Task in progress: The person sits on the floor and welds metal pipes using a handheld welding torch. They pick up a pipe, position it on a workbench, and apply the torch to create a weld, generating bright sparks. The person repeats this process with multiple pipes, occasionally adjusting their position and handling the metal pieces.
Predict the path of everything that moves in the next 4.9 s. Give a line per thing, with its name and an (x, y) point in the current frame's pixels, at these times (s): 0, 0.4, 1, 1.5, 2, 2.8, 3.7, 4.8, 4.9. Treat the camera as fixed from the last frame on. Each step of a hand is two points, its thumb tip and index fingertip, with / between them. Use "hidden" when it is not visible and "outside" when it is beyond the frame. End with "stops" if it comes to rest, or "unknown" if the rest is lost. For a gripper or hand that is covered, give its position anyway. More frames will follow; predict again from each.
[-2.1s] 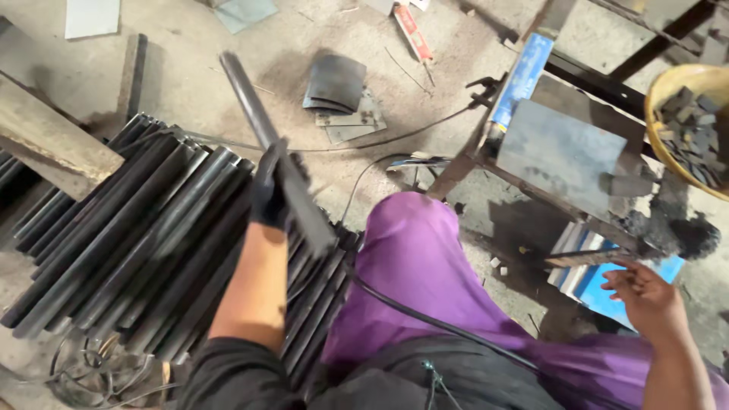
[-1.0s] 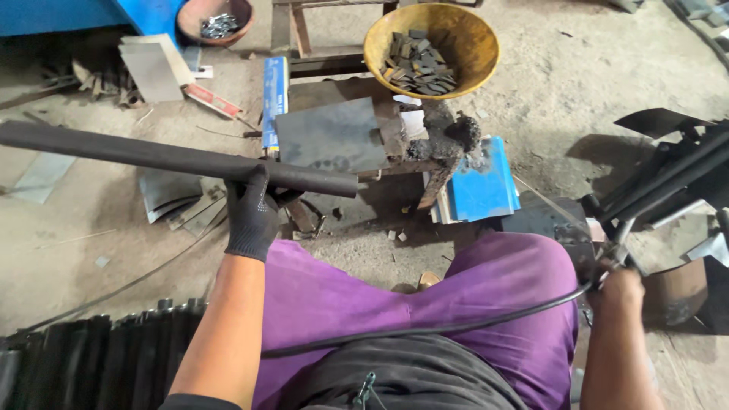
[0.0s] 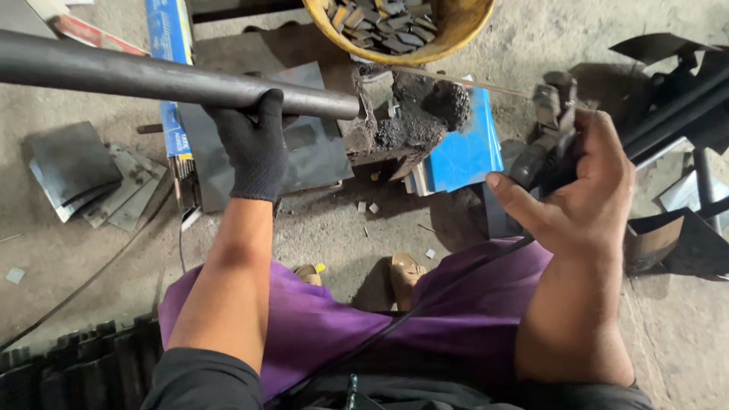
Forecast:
dark steel pipe: (165, 81) (193, 84) (201, 81) (201, 79) (201, 76) (207, 78) stops
welding electrode holder with rod and cable: (542, 148) (529, 154) (526, 150) (521, 152) (518, 157) (499, 161) stops
left hand: (275, 97)/(206, 80) (283, 98)/(216, 79) (286, 94)/(212, 77) (284, 96)/(213, 79) (284, 90)/(202, 77) (288, 92)/(208, 78) stops
right hand: (495, 174)/(544, 123) (486, 174)/(523, 140) (487, 170)/(521, 138) (484, 172)/(515, 135) (478, 172)/(516, 139) (466, 176)/(498, 142) (468, 183)/(497, 147) stops

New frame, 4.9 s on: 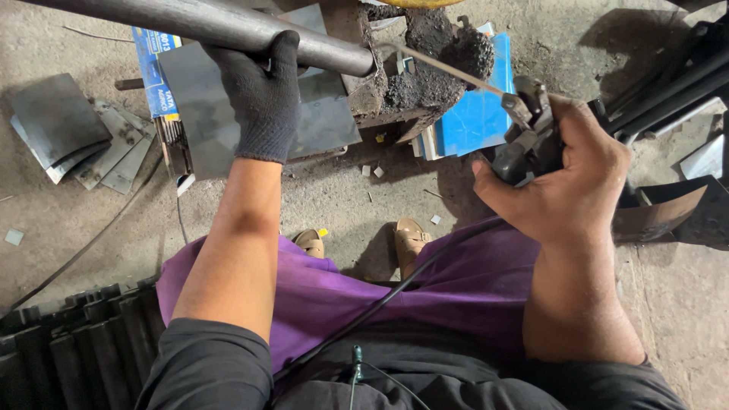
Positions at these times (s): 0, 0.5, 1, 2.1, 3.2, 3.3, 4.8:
welding electrode holder with rod and cable: (529, 139) (527, 138) (528, 134) (525, 129) (519, 125) (519, 126) (532, 123)
right hand: (491, 157)/(530, 116) (489, 157)/(528, 122) (488, 153)/(528, 110) (491, 145)/(527, 91) (474, 152)/(513, 105) (475, 151)/(517, 104) (485, 144)/(533, 104)

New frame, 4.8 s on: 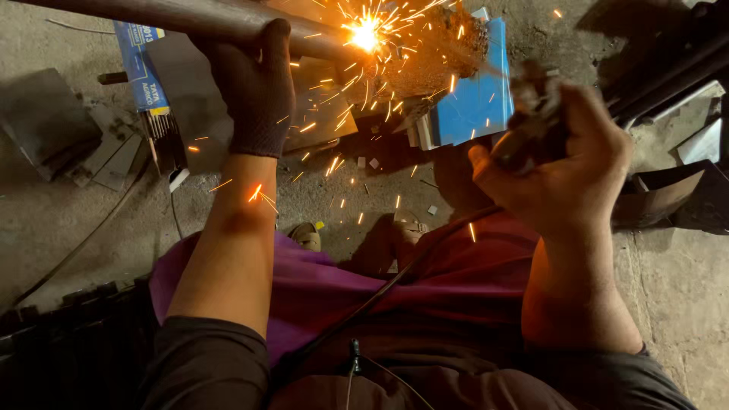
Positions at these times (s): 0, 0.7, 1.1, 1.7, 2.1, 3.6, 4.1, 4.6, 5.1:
dark steel pipe: (191, 11) (230, 4) outside outside outside hidden (224, 8) outside outside
welding electrode holder with rod and cable: (529, 125) (524, 173) (460, 232) (439, 211) (433, 206) (443, 218) (588, 185) (494, 143) (436, 150)
gray steel plate: (255, 89) (255, 89) (255, 89) (255, 89) (255, 89) (255, 89) (255, 89) (139, 4) outside
left hand: (283, 31)/(197, 6) (317, 34)/(236, 8) outside outside outside outside outside (336, 19)/outside outside
right hand: (482, 146)/(530, 107) (473, 193)/(522, 135) (438, 243)/(452, 203) (426, 225)/(432, 184) (422, 220)/(426, 182) (427, 228)/(433, 188) (549, 198)/(599, 150) (458, 169)/(505, 115) (409, 174)/(449, 125)

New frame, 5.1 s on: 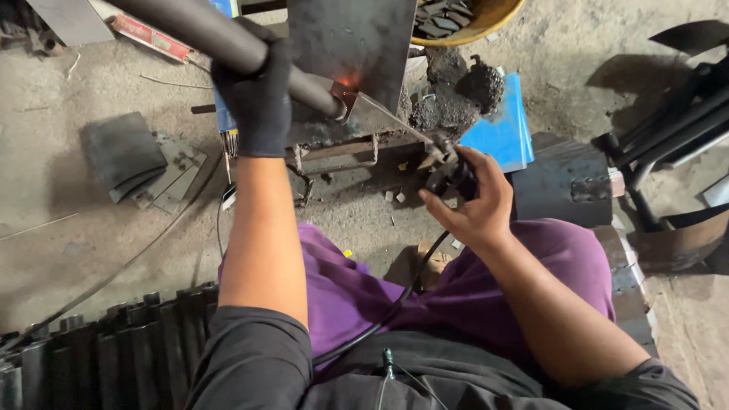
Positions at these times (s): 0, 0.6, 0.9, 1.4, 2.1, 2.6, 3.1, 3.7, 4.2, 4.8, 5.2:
dark steel pipe: (233, 48) (204, 56) (202, 53) (202, 53) (202, 50) (207, 49) (173, 63) (331, 95) (382, 204) (378, 214) (387, 203)
welding electrode holder with rod and cable: (450, 171) (438, 173) (435, 177) (429, 178) (431, 178) (696, 195) (577, 273) hidden hidden hidden hidden
gray steel plate: (349, 48) (340, 60) (337, 59) (337, 60) (339, 58) (339, 30) (359, 6) (433, 181) (373, 196) (374, 188) (377, 188)
left hand: (287, 46)/(265, 39) (252, 44)/(230, 34) (252, 47)/(230, 37) (248, 40)/(223, 28) (249, 39)/(220, 23) (270, 52)/(238, 36) (207, 33)/(176, 24) (373, 113)/(361, 91) (388, 205)/(395, 207) (382, 212)/(384, 208) (414, 247)/(400, 246)
right hand: (427, 192)/(461, 149) (421, 191)/(445, 151) (417, 193)/(441, 152) (414, 198)/(435, 156) (416, 196)/(438, 156) outside (580, 257)/(566, 279) (556, 117)/(543, 131) (505, 142)/(514, 142) (494, 145)/(502, 141) (488, 141)/(495, 138)

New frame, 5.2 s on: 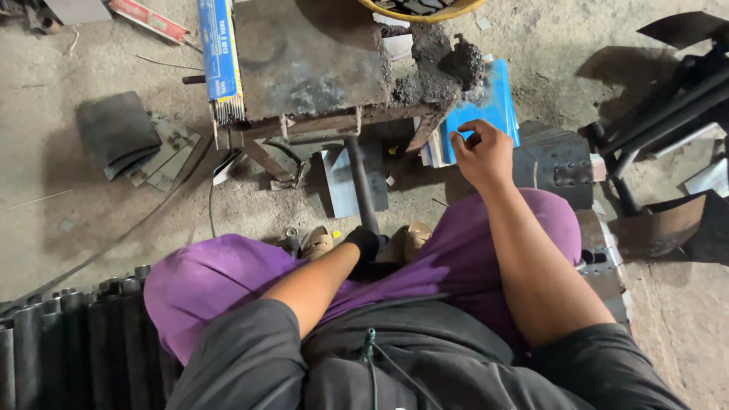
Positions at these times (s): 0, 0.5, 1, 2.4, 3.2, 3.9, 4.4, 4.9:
dark steel pipe: (362, 194) (363, 189) (364, 186) (356, 179) (358, 171) (364, 184) stops
left hand: (388, 238)/(376, 236) (390, 231)/(378, 231) (389, 231)/(380, 234) (376, 209)/(370, 219) (382, 199)/(349, 158) (383, 255)/(405, 230) (387, 257)/(408, 231) (402, 256)/(415, 229)
right hand: (452, 135)/(460, 132) (454, 153)/(458, 147) (454, 143)/(457, 139) (452, 146)/(458, 143) (453, 149)/(458, 146) (457, 156)/(463, 151) stops

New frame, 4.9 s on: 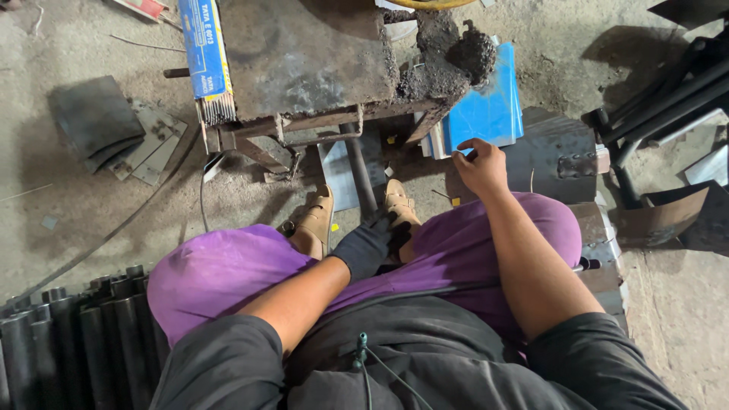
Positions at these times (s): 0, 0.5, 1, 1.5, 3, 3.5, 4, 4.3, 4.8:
dark steel pipe: (361, 180) (362, 178) (362, 178) (362, 178) (358, 177) (358, 173) (351, 184) (351, 184) (330, 165)
gray steel plate: (350, 172) (350, 169) (350, 169) (350, 169) (343, 166) (343, 161) (347, 169) (347, 169) (386, 198)
left hand: (398, 256)/(412, 229) (374, 207)/(383, 151) (294, 161)/(249, 128) (289, 153)/(239, 124) (372, 214)/(375, 210) (374, 203)/(377, 201) (307, 188)/(295, 139) (335, 197)/(367, 178) (351, 170)/(339, 153)
right hand: (455, 154)/(461, 148) (456, 155)/(462, 149) (456, 153)/(463, 148) (457, 153)/(463, 149) (467, 163)/(472, 158) (468, 165)/(473, 160) (472, 151)/(477, 145) (473, 151)/(479, 145) (519, 150)/(521, 149)

